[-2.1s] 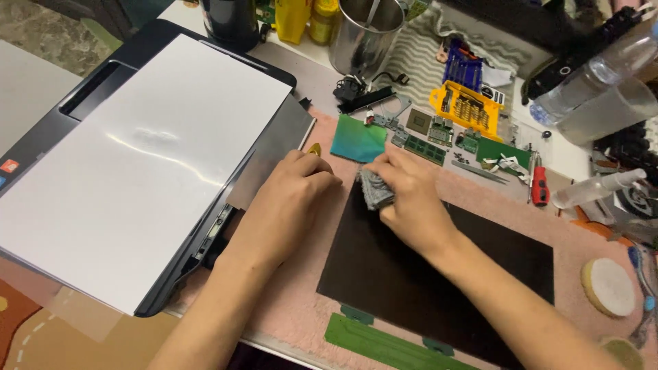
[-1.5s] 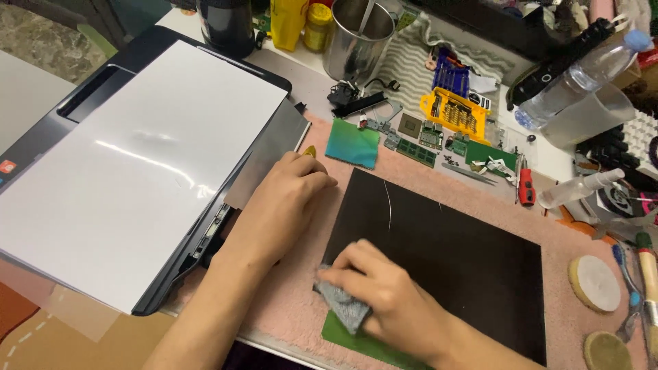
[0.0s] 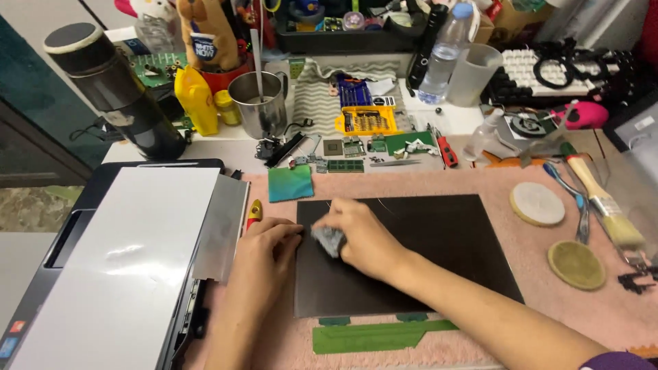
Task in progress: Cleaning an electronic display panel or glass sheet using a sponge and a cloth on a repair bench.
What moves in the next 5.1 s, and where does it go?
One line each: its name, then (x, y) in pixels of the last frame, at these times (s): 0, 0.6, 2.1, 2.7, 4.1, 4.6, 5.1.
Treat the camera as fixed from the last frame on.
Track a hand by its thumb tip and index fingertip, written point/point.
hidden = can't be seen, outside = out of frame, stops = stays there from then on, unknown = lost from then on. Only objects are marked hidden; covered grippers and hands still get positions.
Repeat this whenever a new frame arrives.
gray cleaning cloth: (328, 239) (333, 230) (370, 307) (363, 210) (425, 319) (403, 210) (453, 319)
left hand: (298, 238)/(302, 230) (297, 239)/(301, 233) (297, 242)/(301, 236) (297, 244)/(301, 237) (296, 241)/(300, 236) (379, 279)/(378, 271) (420, 310)/(417, 310)
right hand: (350, 238)/(313, 229) (352, 228)/(320, 223) (375, 294)/(346, 296) (375, 208)/(354, 206) (408, 317)/(390, 309) (406, 209)/(384, 199) (445, 299)/(420, 306)

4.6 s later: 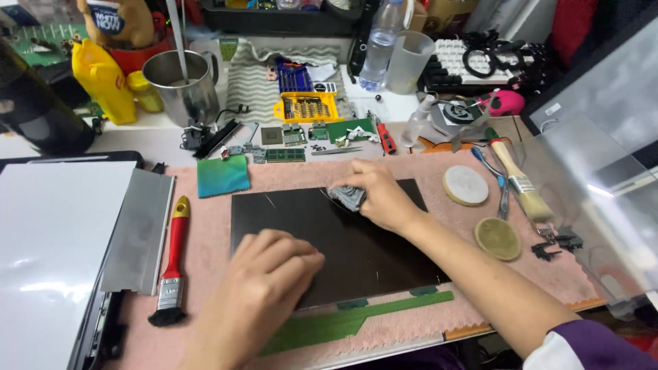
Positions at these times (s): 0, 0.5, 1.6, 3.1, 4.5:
gray cleaning cloth: (347, 196) (395, 299) (391, 235) (403, 197) (412, 182)
left hand: (319, 268)/(318, 260) (361, 295)/(358, 295) (406, 324)/(398, 307) (396, 322)/(397, 305) (229, 213)/(223, 189)
right hand: (351, 195)/(329, 187) (387, 281)/(363, 291) (392, 225)/(369, 229) (415, 191)/(384, 188) (422, 193)/(417, 192)

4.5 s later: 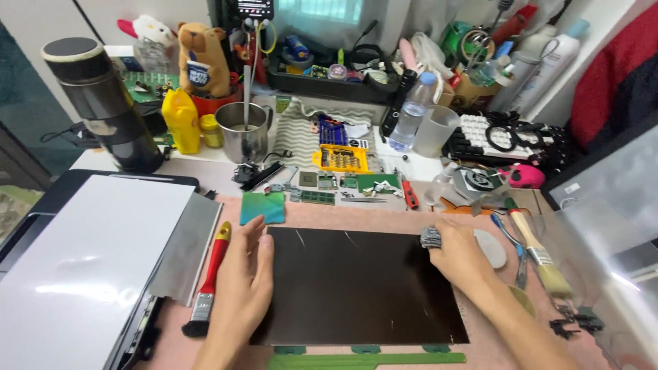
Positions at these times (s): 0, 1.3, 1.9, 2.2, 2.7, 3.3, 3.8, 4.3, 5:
gray cleaning cloth: (432, 237) (379, 249) (329, 260) (364, 264) (424, 270) (260, 278) (376, 276) (370, 281) (321, 285)
left hand: (266, 241)/(263, 218) (234, 234)/(249, 216) (224, 233)/(247, 218) (218, 233)/(238, 218) (224, 232)/(245, 221) (226, 231)/(248, 251) (237, 229)/(233, 232) (243, 235)/(242, 241) (253, 227)/(250, 238)
right hand: (441, 249)/(436, 248) (395, 266)/(385, 251) (349, 278)/(345, 259) (257, 265)/(254, 262) (438, 288)/(426, 268) (284, 299)/(277, 281) (392, 296)/(388, 280) (386, 300)/(376, 287) (346, 304)/(339, 287)

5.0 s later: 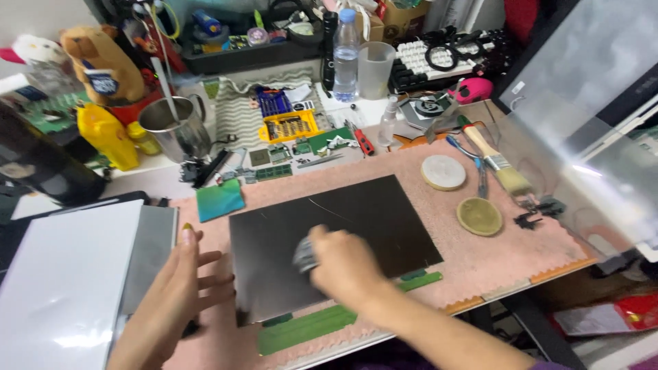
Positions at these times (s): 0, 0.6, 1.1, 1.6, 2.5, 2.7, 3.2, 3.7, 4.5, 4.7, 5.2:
gray cleaning cloth: (304, 255) (314, 273) (261, 309) (437, 241) (334, 262) (330, 256) (314, 257) (301, 239) (330, 254) (313, 239) (251, 224)
left hand: (206, 222)/(216, 233) (184, 230)/(185, 232) (184, 225)/(210, 249) (179, 227)/(201, 227) (328, 255)/(329, 245) (314, 245)/(323, 235) (313, 250)/(305, 224) (283, 247)/(287, 232) (309, 243)/(297, 277) (284, 244)/(268, 279) (238, 330)/(231, 305)
right hand: (333, 264)/(323, 251) (336, 286)/(325, 268) (294, 313)/(281, 294) (463, 258)/(453, 251) (347, 229)/(344, 247) (342, 219)/(328, 216) (331, 232)/(319, 220) (305, 266)/(302, 224) (327, 249)/(315, 244) (306, 243)/(306, 235) (275, 217)/(227, 201)

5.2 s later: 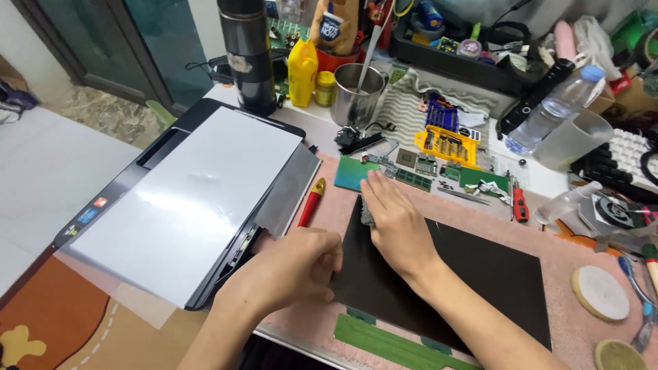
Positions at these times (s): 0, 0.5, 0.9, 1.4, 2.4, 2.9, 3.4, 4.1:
gray cleaning cloth: (367, 214) (360, 226) (358, 246) (350, 291) (400, 296) (485, 327) (538, 352) (358, 253)
left hand: (319, 300)/(328, 275) (316, 300)/(332, 270) (322, 291)/(337, 250) (325, 292)/(351, 239) (332, 302)/(355, 240) (330, 303)/(355, 244) (331, 307)/(354, 239) (323, 302)/(355, 224)
right hand: (389, 221)/(362, 181) (388, 243)/(357, 200) (379, 265)/(351, 222) (370, 312)/(331, 271) (430, 319)/(383, 323) (530, 359)/(480, 354) outside (404, 280)/(353, 280)

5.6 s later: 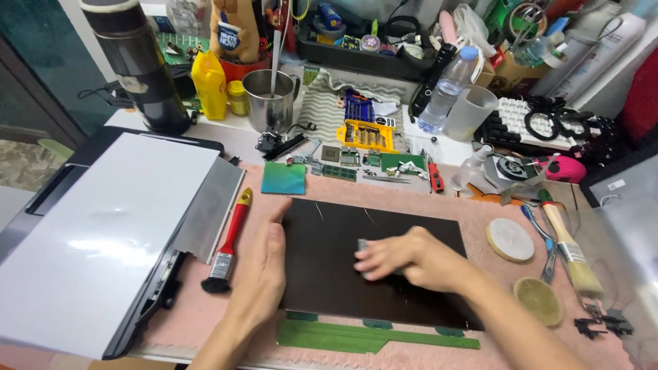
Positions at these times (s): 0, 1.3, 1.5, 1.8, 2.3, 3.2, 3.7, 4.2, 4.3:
gray cleaning cloth: (365, 254) (460, 261) (456, 259) (384, 241) (283, 230) (452, 247) (302, 211) (319, 209) (347, 213)
right hand: (411, 267)/(367, 280) (515, 281)/(464, 284) (506, 279)/(459, 282) (433, 259)/(389, 266) (326, 251)/(283, 261) (497, 261)/(457, 269) (346, 227)/(303, 235) (360, 225)/(317, 229) (389, 229)/(346, 233)

